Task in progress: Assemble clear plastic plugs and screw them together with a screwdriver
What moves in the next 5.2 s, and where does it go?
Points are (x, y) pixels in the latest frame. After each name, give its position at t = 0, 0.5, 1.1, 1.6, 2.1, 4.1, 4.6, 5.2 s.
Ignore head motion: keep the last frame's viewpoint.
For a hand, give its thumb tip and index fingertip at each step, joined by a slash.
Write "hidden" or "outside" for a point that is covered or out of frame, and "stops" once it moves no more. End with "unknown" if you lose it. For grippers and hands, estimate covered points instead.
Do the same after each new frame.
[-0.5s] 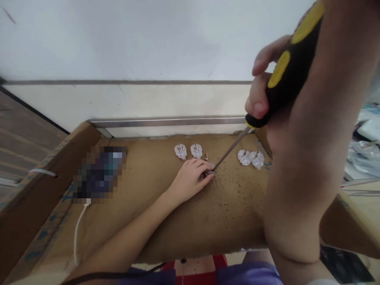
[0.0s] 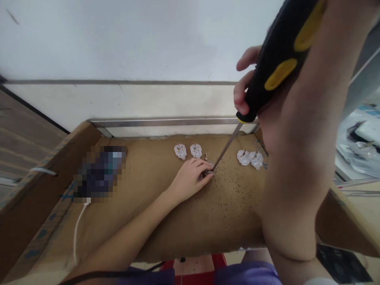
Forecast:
black and yellow screwdriver: (247, 113) (255, 109) (268, 101) (268, 187) (267, 234) (239, 206) stops
white plastic plug body: (205, 174) (204, 174) (205, 174) (197, 177) (195, 186) stops
left hand: (213, 175)/(213, 171) (212, 175)/(212, 172) (213, 175)/(213, 174) (207, 167)/(208, 160) (196, 164)/(196, 159) (189, 165)/(191, 159) (192, 169)/(194, 162) (191, 168)/(198, 166)

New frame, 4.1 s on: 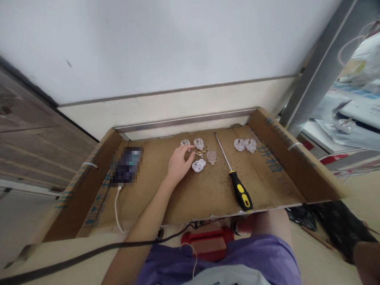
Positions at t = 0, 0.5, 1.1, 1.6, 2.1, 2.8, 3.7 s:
black and yellow screwdriver: (234, 177) (234, 177) (235, 177) (249, 165) stops
left hand: (192, 153)/(193, 149) (194, 156)/(196, 152) (194, 157)/(200, 155) (196, 157)/(199, 157) (196, 156)/(197, 155) (204, 155)/(205, 150) (206, 161)/(206, 160)

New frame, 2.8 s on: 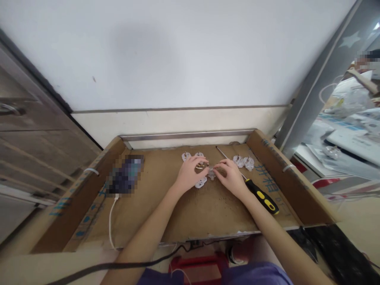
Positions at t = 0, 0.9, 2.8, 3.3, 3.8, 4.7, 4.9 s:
left hand: (207, 169)/(208, 165) (208, 176)/(208, 174) (123, 191)/(121, 187) (116, 197)/(110, 193) (135, 182)/(130, 177) (211, 175)/(210, 174) (209, 173)/(209, 174)

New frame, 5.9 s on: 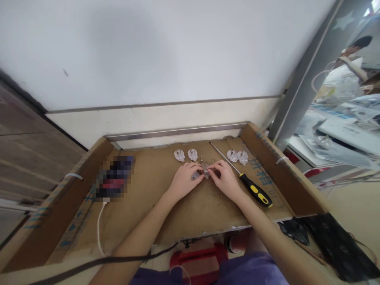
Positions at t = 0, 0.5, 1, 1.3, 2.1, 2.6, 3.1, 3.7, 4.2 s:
black and yellow screwdriver: (243, 178) (243, 178) (243, 178) (243, 178) (243, 178) (243, 178) (244, 179) (259, 147) (239, 149)

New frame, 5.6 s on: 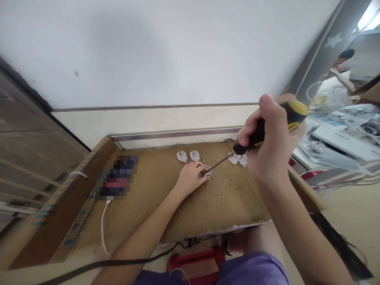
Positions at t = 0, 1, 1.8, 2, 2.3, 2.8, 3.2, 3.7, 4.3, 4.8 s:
black and yellow screwdriver: (239, 148) (223, 130) (221, 133) (225, 135) (218, 135) (222, 138) (218, 135) (214, 131) (216, 133) (224, 135)
left hand: (205, 174)/(206, 173) (206, 174)/(206, 173) (208, 175)/(206, 173) (208, 175)/(206, 173) (205, 175)/(206, 174) (203, 174)/(206, 174) (211, 181)/(205, 175) stops
right hand: (260, 96)/(265, 122) (213, 89)/(224, 92) (218, 116)/(212, 102) (217, 102)/(234, 103) (212, 118)/(216, 108) (210, 106)/(231, 104) (213, 116)/(215, 103) (211, 115)/(205, 104) (201, 106)/(217, 104) (208, 113)/(223, 112)

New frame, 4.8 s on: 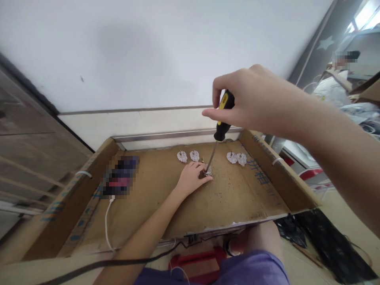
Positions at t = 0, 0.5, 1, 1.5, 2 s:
black and yellow screwdriver: (220, 135) (219, 137) (216, 139) (221, 130) (227, 140)
right hand: (204, 114)/(218, 113) (216, 124)/(212, 109) (207, 123)/(212, 114) (214, 90)/(227, 105) (228, 93)/(237, 111)

